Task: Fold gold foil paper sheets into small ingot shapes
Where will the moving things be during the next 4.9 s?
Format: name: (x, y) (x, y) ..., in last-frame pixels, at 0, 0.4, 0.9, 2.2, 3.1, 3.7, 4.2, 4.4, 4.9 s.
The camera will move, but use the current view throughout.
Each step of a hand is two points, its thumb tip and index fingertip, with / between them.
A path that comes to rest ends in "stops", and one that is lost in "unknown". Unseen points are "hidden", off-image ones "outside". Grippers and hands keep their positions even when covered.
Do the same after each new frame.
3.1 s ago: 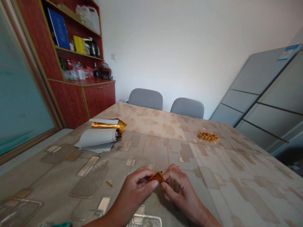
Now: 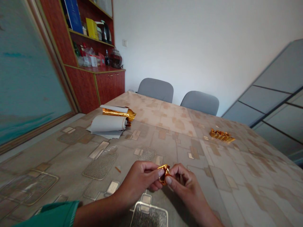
left hand: (170, 170)/(166, 178) (169, 174)/(166, 187) (174, 177)/(170, 186) (171, 173)/(167, 182) (171, 173)/(166, 179) (171, 173)/(164, 176) (170, 169)/(163, 174) (170, 173)/(165, 176) (170, 177)/(162, 177)
right hand: (167, 177)/(170, 182) (163, 181)/(169, 189) (165, 180)/(169, 189) (166, 183)/(170, 189) (168, 176)/(170, 186) (168, 178)/(170, 180) (167, 176)/(169, 171) (166, 177)/(171, 179) (166, 178)/(169, 177)

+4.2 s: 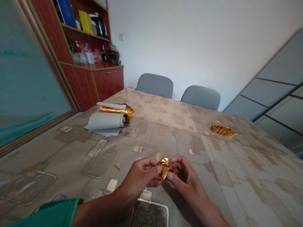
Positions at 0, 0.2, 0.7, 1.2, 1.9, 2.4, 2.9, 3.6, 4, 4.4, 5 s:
left hand: (169, 166)/(162, 170) (169, 170)/(164, 172) (169, 174)/(161, 173) (168, 172)/(159, 173) (168, 169)/(157, 171) (169, 170)/(158, 171) (166, 166)/(159, 162) (167, 172)/(161, 162) (163, 171)/(161, 161) (166, 171)/(161, 159) (169, 173)/(162, 170)
right hand: (166, 173)/(168, 168) (166, 174)/(171, 176) (166, 174)/(168, 173) (169, 170)/(169, 177) (163, 175)/(161, 180) (166, 170)/(166, 182) (170, 170)/(169, 171) (163, 177)/(166, 173) (160, 183)/(159, 180) (160, 177)/(159, 180) (164, 173)/(171, 172)

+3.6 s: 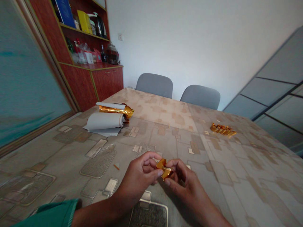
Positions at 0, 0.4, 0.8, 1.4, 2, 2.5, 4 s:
left hand: (167, 171)/(161, 162) (163, 171)/(161, 161) (166, 170)/(161, 159) (169, 173)/(162, 170) (169, 170)/(159, 170) (166, 164)/(159, 162) (166, 166)/(162, 171)
right hand: (163, 177)/(166, 172) (160, 182)/(159, 180) (160, 177)/(159, 180) (164, 173)/(171, 172) (166, 175)/(167, 178) (169, 168)/(170, 175) (179, 164)/(170, 179)

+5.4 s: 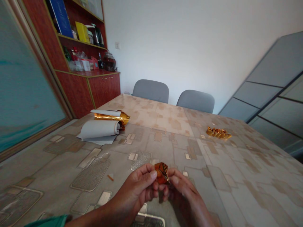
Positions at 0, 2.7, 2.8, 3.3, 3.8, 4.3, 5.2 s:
small folded gold foil paper: (162, 173) (165, 178) (166, 179) (165, 188) (165, 197) (167, 195) (163, 189)
left hand: (161, 172)/(158, 177) (164, 178)/(162, 183) (165, 179)/(162, 184) (164, 182)/(161, 187) (163, 191)/(161, 197) (164, 191)/(157, 193) (161, 177)/(161, 187)

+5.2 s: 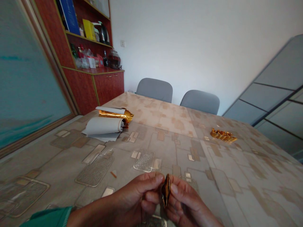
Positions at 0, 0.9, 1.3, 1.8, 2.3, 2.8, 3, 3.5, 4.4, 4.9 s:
left hand: (165, 177)/(164, 187) (165, 186)/(163, 184) (170, 190)/(157, 186) (166, 181)/(160, 182) (164, 182)/(160, 176) (165, 188)/(160, 181) (164, 186)/(163, 178) (164, 192)/(160, 185) (164, 177)/(167, 178) (166, 183)/(164, 185)
right hand: (173, 188)/(172, 200) (175, 189)/(172, 198) (171, 187)/(171, 201) (171, 184)/(170, 195) (172, 188)/(166, 187) (170, 189)/(163, 188) (173, 187)/(165, 184) (173, 193)/(163, 192) (177, 191)/(167, 183) (173, 189)/(165, 192)

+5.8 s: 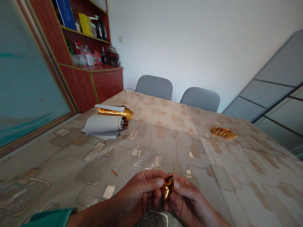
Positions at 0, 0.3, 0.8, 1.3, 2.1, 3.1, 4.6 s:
small folded gold foil paper: (168, 189) (167, 189) (164, 190) (164, 188) (163, 182) (165, 179) (168, 192)
left hand: (168, 183)/(167, 180) (167, 184)/(165, 181) (165, 182)/(164, 182) (164, 184)/(163, 178) (167, 180)/(163, 175) (161, 174)/(165, 168) (167, 188)/(173, 178)
right hand: (173, 184)/(163, 183) (174, 186)/(166, 188) (172, 189)/(166, 188) (170, 184)/(163, 186) (169, 182)/(164, 182) (171, 198)/(161, 185) (176, 195)/(164, 196)

